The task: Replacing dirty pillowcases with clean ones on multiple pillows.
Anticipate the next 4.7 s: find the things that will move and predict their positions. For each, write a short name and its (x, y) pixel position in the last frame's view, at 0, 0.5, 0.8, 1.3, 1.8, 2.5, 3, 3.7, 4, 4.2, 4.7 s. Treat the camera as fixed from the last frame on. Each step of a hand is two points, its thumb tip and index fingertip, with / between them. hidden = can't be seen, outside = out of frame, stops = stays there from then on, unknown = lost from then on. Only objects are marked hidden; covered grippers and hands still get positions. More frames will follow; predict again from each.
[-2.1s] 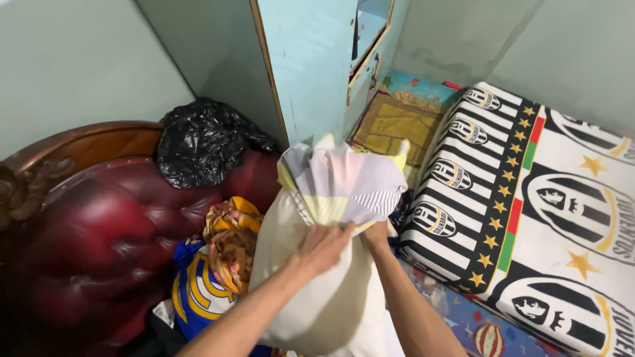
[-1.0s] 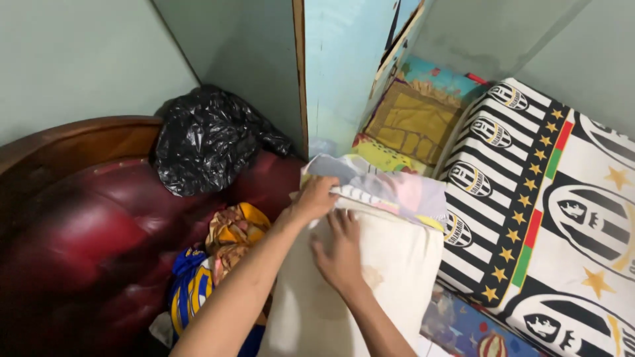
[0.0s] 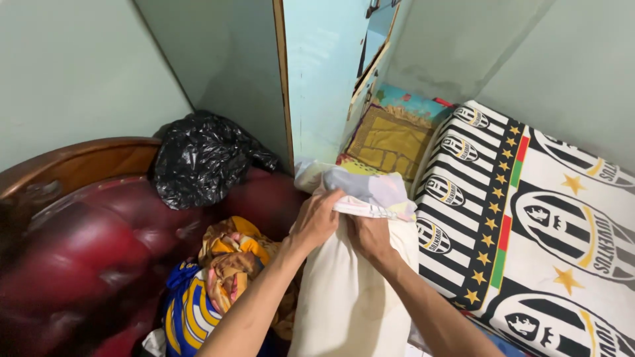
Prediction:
white pillow: (355, 278) (373, 327) (335, 318) (323, 310) (297, 336) (304, 347) (283, 348) (311, 324) (332, 311) (341, 310) (336, 295)
pastel geometric-patterned pillowcase: (357, 191) (361, 205) (320, 209) (305, 216) (273, 216) (269, 230) (246, 229) (322, 224) (338, 222) (339, 222) (334, 163)
left hand: (337, 208)/(346, 196) (389, 284)/(390, 270) (312, 251)/(307, 240) (318, 261)/(313, 243) (315, 236)/(313, 221) (314, 253)/(317, 244) (321, 267)/(320, 263) (254, 256)/(256, 233) (264, 259)/(258, 250) (289, 259)/(280, 242) (327, 207)/(311, 186)
right hand: (347, 214)/(347, 207) (332, 238)/(329, 230) (317, 248)/(312, 238) (354, 254)/(365, 244) (301, 265)/(302, 254) (291, 267)/(303, 237) (259, 280)/(268, 253) (330, 234)/(344, 208) (356, 238)/(369, 215) (371, 236)/(374, 221) (342, 247)/(366, 218)

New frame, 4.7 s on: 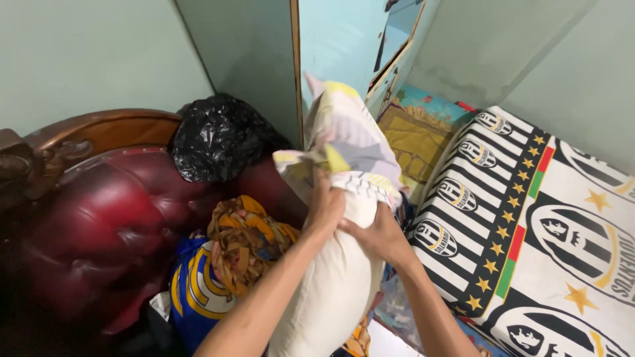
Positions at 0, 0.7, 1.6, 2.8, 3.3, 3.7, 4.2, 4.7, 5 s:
white pillow: (332, 273) (338, 256) (351, 260) (328, 261) (347, 263) (353, 248) (350, 257) (339, 255) (309, 247)
pastel geometric-patterned pillowcase: (342, 149) (360, 136) (350, 142) (342, 150) (350, 146) (362, 152) (352, 149) (361, 141) (346, 132)
left hand: (332, 190)/(319, 170) (353, 156)/(349, 153) (353, 172)/(354, 152) (337, 181)/(341, 170) (317, 184)/(322, 173) (306, 183)/(294, 170) (295, 157)/(287, 151) (323, 148)/(318, 136) (312, 148)/(303, 136)
right hand: (341, 226)/(368, 204) (362, 198)/(375, 178) (352, 194)/(354, 179) (323, 245)/(352, 201) (367, 198)/(362, 182) (411, 175)/(394, 172) (467, 244)/(427, 226) (346, 288)/(400, 226) (335, 229)/(357, 178)

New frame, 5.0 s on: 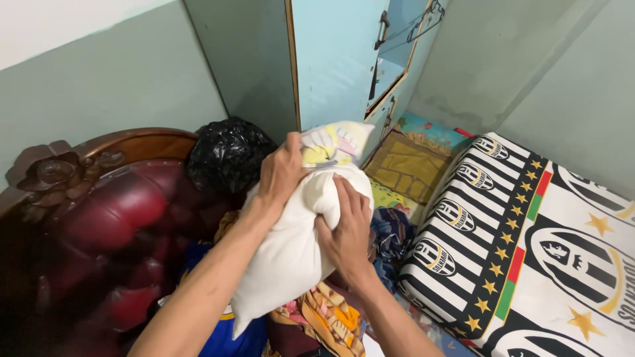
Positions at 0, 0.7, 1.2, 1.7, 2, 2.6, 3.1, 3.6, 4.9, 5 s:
white pillow: (298, 238) (303, 221) (344, 218) (345, 217) (347, 192) (308, 164) (303, 160) (272, 151) (259, 167) (256, 170)
pastel geometric-patterned pillowcase: (332, 144) (331, 137) (352, 147) (334, 154) (335, 135) (277, 121) (265, 157) (234, 133) (227, 129) (225, 130)
left hand: (304, 157)/(296, 146) (295, 156)/(298, 142) (309, 190)/(299, 178) (288, 176)/(282, 171) (304, 162)/(294, 157) (265, 169)/(262, 148) (273, 183)/(282, 168) (238, 162)/(232, 142) (215, 165)/(208, 157) (213, 166)/(208, 159)
right hand: (319, 222)/(336, 178) (342, 161)/(347, 153) (403, 140)/(399, 159) (422, 162)/(416, 165) (312, 234)/(343, 194) (286, 194)/(288, 192) (266, 187)/(265, 176) (233, 174)/(232, 161) (256, 209)/(245, 197) (257, 214)/(245, 199)

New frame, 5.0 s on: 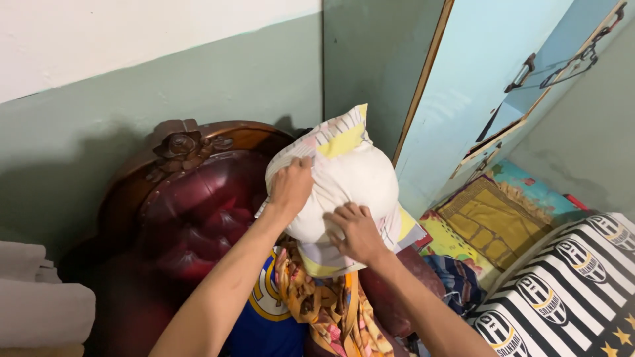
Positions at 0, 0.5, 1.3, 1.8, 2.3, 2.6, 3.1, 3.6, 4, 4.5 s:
white pillow: (345, 188) (325, 156) (324, 157) (326, 178) (321, 206) (327, 226) (316, 246) (315, 258) (322, 258) (330, 259)
pastel geometric-patterned pillowcase: (327, 142) (345, 220) (345, 223) (349, 250) (315, 278) (320, 298) (328, 317) (318, 314) (315, 311) (312, 316)
left hand: (307, 173)/(304, 165) (323, 209)/(326, 203) (338, 210)/(329, 206) (324, 211)/(317, 209) (336, 226)/(347, 201) (340, 253)/(344, 252) (352, 279)/(351, 269) (296, 295)/(293, 285) (335, 280)/(327, 276) (321, 264)/(318, 249)
right hand: (334, 231)/(327, 213) (351, 211)/(342, 199) (343, 198)/(343, 190) (360, 204)/(364, 195) (342, 246)/(342, 246) (353, 266)/(356, 265) (346, 250)/(349, 249) (318, 274)/(308, 256) (332, 277)/(326, 265) (341, 245)/(346, 239)

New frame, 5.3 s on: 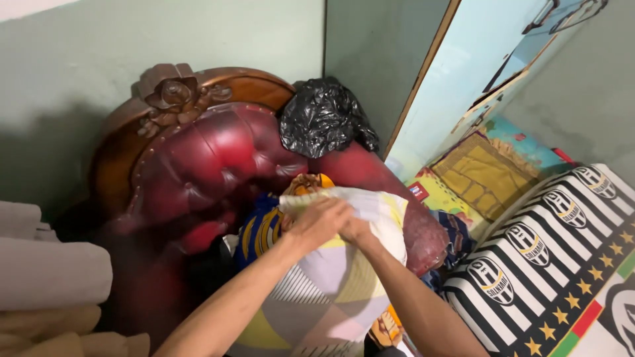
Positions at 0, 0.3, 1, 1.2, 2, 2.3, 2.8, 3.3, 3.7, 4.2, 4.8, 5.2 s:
white pillow: hidden hidden hidden hidden hidden (364, 229) (360, 233) (357, 237) (353, 241) hidden hidden hidden
pastel geometric-patterned pillowcase: (322, 273) (333, 269) (336, 260) (335, 256) (336, 257) (334, 259) (324, 257) (325, 261) (343, 261) (443, 180) (423, 200) (423, 211)
left hand: (340, 220)/(348, 213) (332, 212)/(318, 193) (309, 151)/(308, 155) (324, 159)/(321, 163) (339, 182)/(337, 151) (354, 206)/(366, 195) (378, 236)/(386, 232) (347, 221)/(354, 217) (335, 191)/(332, 183) (391, 165)/(396, 151) (409, 183)/(404, 162) (451, 236)/(451, 216)
right hand: (333, 220)/(333, 210) (340, 213)/(343, 199) (344, 199)/(346, 182) (349, 196)/(349, 178) (379, 219)/(379, 201) (374, 226)/(378, 209) (337, 252)/(349, 221) (371, 239)/(364, 232) (430, 227)/(407, 212) (437, 213)/(414, 195) (492, 240)/(499, 230) (508, 208)/(499, 203)

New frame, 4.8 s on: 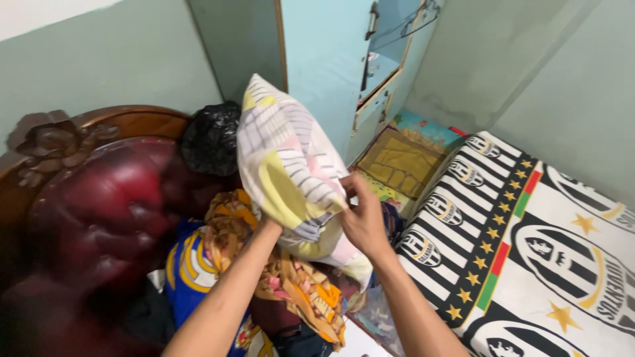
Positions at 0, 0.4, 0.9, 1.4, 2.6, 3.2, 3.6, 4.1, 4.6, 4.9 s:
pastel geometric-patterned pillowcase: (298, 178) (292, 186) (290, 190) (288, 171) (304, 210) (326, 205) (326, 209) (337, 216) (357, 224) (387, 235)
left hand: (293, 170)/(288, 155) (313, 198)/(309, 182) (321, 184)/(323, 172) (319, 152)/(319, 133) (329, 180)/(320, 153) (319, 167)/(329, 164) (308, 180)/(314, 175) (280, 200)/(289, 205) (309, 217)/(312, 217) (332, 231)/(332, 237)
right hand: (340, 193)/(343, 183) (360, 168)/(352, 166) (350, 189)/(347, 179) (360, 182)/(364, 181) (349, 142)/(349, 143) (319, 229)/(316, 203) (341, 203)/(335, 195) (386, 193)/(372, 188) (342, 194)/(357, 154) (388, 198)/(394, 188)

